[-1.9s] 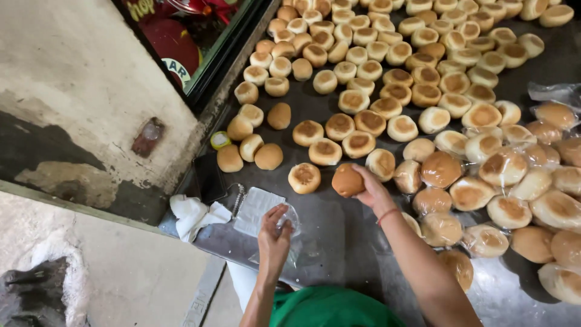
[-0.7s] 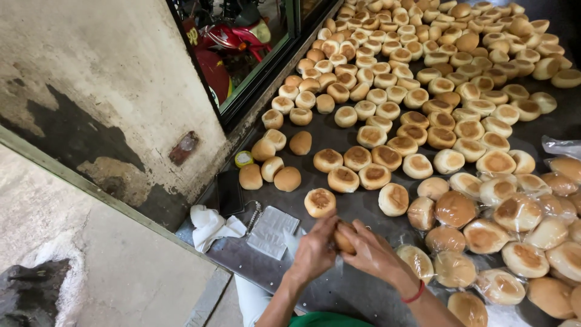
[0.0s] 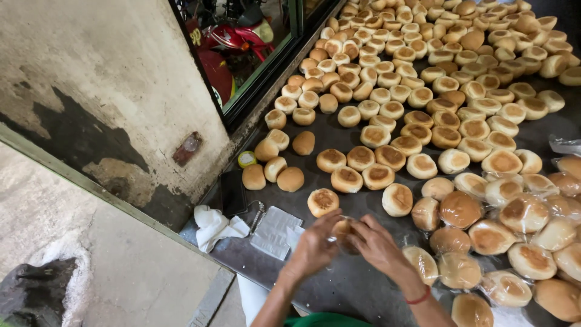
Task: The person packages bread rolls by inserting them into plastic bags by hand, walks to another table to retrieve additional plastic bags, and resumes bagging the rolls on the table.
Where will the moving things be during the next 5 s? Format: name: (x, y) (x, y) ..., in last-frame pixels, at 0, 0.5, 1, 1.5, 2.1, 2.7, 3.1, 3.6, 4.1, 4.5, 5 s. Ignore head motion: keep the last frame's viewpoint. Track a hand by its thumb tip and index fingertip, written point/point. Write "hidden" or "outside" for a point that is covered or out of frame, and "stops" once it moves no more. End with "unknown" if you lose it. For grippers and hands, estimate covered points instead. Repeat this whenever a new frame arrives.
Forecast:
golden bread roll: (345, 233) (352, 262) (349, 205) (351, 248) (355, 228) (346, 245) (341, 243) (344, 247) (388, 217) stops
bunch of clear plastic bags: (298, 239) (279, 230) (315, 253) (301, 223) (332, 259) (324, 254) (322, 259) (321, 258) (329, 241) (329, 232) (331, 242)
clear plastic bag: (343, 229) (350, 253) (348, 209) (352, 243) (356, 228) (345, 241) (341, 239) (345, 245) (389, 215) stops
left hand: (332, 244)/(345, 225) (329, 233)/(327, 228) (334, 218)/(336, 223) (349, 236)/(352, 227) (342, 227)/(345, 225) (337, 224)/(336, 224) (340, 230)/(338, 230) (340, 228)/(336, 225) (333, 225)/(330, 204) (324, 214)/(326, 211) (334, 227)/(332, 221)
right hand: (355, 239)/(352, 229) (359, 240)/(361, 240) (350, 236)/(350, 233) (360, 229)/(356, 228) (367, 234)/(366, 229) (356, 232)/(357, 230) (349, 241)/(354, 242) (356, 255)/(357, 262) (357, 235)/(362, 224) (361, 232)/(364, 234) (371, 232)/(380, 225)

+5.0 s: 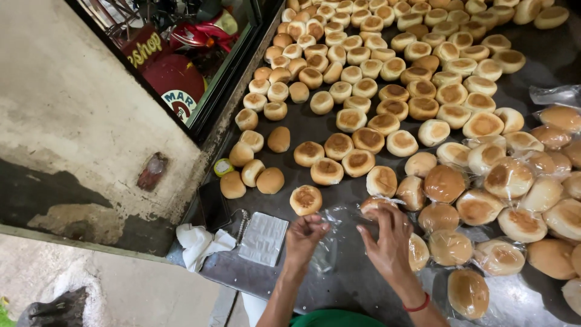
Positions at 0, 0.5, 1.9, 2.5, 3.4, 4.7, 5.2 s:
golden bread roll: (306, 200) (306, 200) (329, 232) (326, 217) (338, 219) (332, 243) (311, 240)
bunch of clear plastic bags: (325, 242) (329, 254) (310, 253) (302, 238) (304, 247) (298, 270) (283, 261)
clear plastic bag: hidden hidden (303, 227) (297, 226) hidden (326, 246) (317, 238)
left hand: (326, 226)/(323, 220) (320, 231)/(318, 221) (322, 243)/(316, 215) (314, 238)/(307, 199) (327, 246)/(324, 211) (332, 254)/(321, 218) (318, 240)/(314, 223)
right hand: (358, 227)/(367, 218) (351, 231)/(353, 229) (334, 241)/(336, 206) (326, 230)/(340, 195) (351, 222)/(362, 195) (347, 253)/(335, 218) (349, 236)/(347, 226)

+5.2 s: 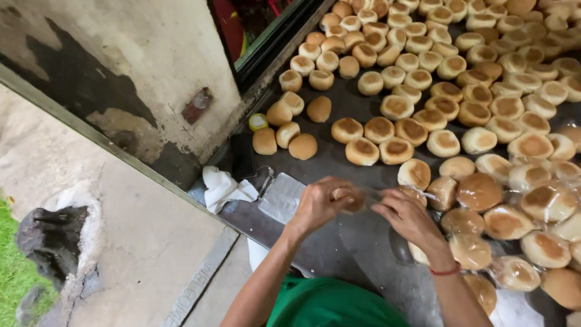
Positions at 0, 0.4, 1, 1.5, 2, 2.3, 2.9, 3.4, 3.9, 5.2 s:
golden bread roll: (350, 200) (355, 171) (363, 231) (376, 231) (425, 207) (459, 209) (545, 145) stops
bunch of clear plastic bags: (313, 213) (343, 216) (339, 240) (327, 195) (354, 236) (364, 229) (397, 209) (395, 205) (391, 217) (355, 223)
clear plastic bag: (358, 198) (359, 180) (364, 228) (376, 233) (425, 205) (459, 209) (542, 146) stops
left hand: (352, 203)/(353, 186) (363, 190)/(366, 183) (369, 209)/(372, 209) (370, 206)/(369, 201) (379, 206)/(381, 206) (378, 208)/(376, 188) (400, 199)/(397, 181) (391, 196)/(388, 198) (392, 192)/(389, 184) (354, 201)/(354, 199)
right hand: (378, 209)/(378, 199) (402, 201)/(396, 198) (379, 214)/(377, 209) (380, 202)/(377, 198) (395, 211)/(397, 206) (430, 213)/(429, 214) (419, 205)/(416, 204) (429, 201)/(437, 197) (409, 203)/(404, 200) (394, 183)/(411, 175)

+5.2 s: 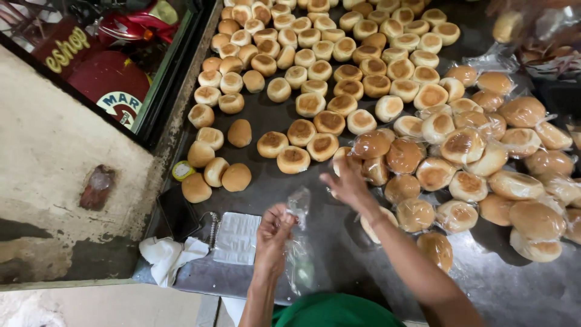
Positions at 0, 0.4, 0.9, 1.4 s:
golden bread roll: (344, 161) (349, 158) (315, 183) (314, 194)
bunch of clear plastic bags: (298, 236) (279, 208) (293, 231) (272, 227)
left hand: (289, 216)/(288, 214) (276, 210)/(275, 197) (308, 201)/(298, 175) (302, 203)/(299, 174)
right hand: (323, 178)/(334, 163) (344, 159)/(352, 141) (316, 192)/(319, 159) (320, 208)/(305, 176)

